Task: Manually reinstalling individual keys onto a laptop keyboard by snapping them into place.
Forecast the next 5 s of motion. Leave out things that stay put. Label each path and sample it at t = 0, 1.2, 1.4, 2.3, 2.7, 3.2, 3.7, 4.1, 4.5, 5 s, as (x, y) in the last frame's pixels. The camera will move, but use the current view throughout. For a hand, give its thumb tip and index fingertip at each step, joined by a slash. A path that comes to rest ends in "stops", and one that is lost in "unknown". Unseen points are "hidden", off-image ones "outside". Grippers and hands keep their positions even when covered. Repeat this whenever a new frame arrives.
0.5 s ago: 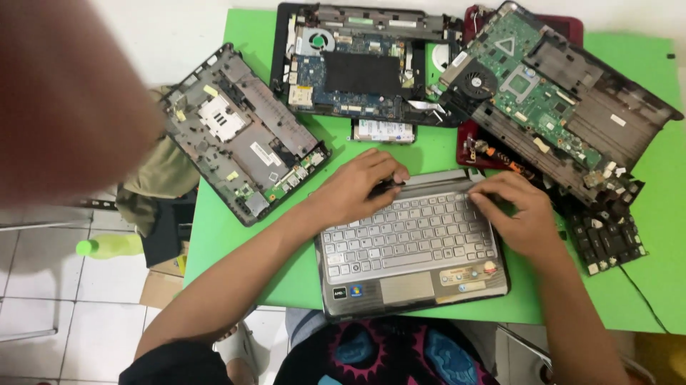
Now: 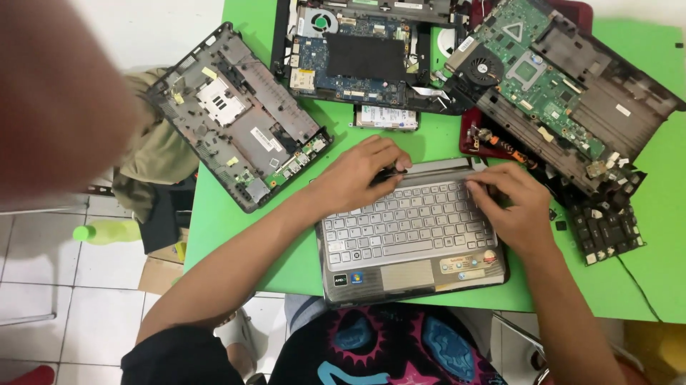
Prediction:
right hand: (470, 183)/(469, 178) (458, 197)/(461, 193) (458, 190)/(466, 196) (473, 174)/(481, 171) (476, 173)/(477, 171) (476, 177)/(469, 168) (467, 184)/(467, 185) (461, 191)/(461, 187) (460, 197)/(458, 194) (460, 198)/(458, 196)

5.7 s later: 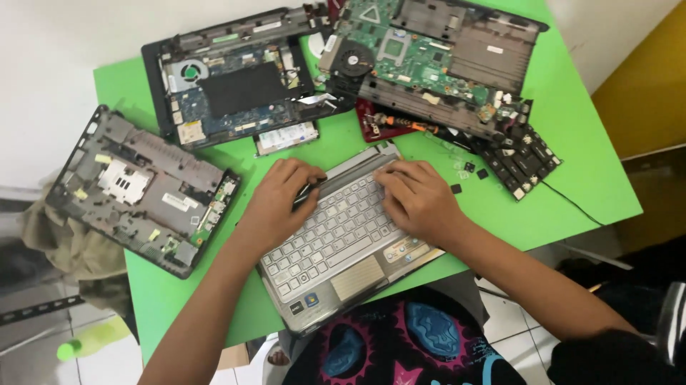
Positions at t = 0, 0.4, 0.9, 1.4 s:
left hand: (318, 193)/(325, 178) (377, 300)/(368, 214) (356, 266)/(317, 175) (324, 182)/(304, 201)
right hand: (388, 186)/(377, 177) (429, 148)/(417, 141) (406, 171)/(398, 167) (447, 142)/(437, 140)

